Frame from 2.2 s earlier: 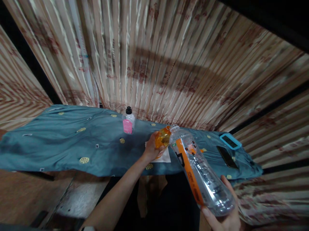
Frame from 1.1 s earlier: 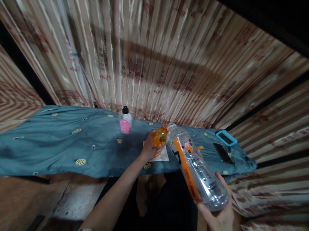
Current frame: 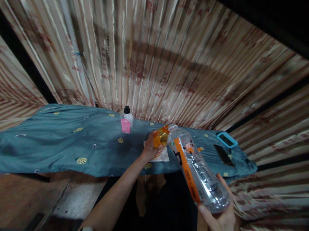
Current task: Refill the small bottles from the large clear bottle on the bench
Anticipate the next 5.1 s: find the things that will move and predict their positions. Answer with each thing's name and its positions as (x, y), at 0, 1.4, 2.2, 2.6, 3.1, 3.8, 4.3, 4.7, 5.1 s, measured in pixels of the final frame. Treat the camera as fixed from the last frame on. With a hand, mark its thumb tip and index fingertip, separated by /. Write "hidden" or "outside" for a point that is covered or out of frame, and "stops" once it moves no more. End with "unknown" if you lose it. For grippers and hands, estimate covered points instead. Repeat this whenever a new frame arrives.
right hand: (195, 198)/(219, 177) (201, 195)/(217, 179) (201, 195)/(218, 179) (201, 194)/(218, 179) (202, 195)/(219, 179) stops

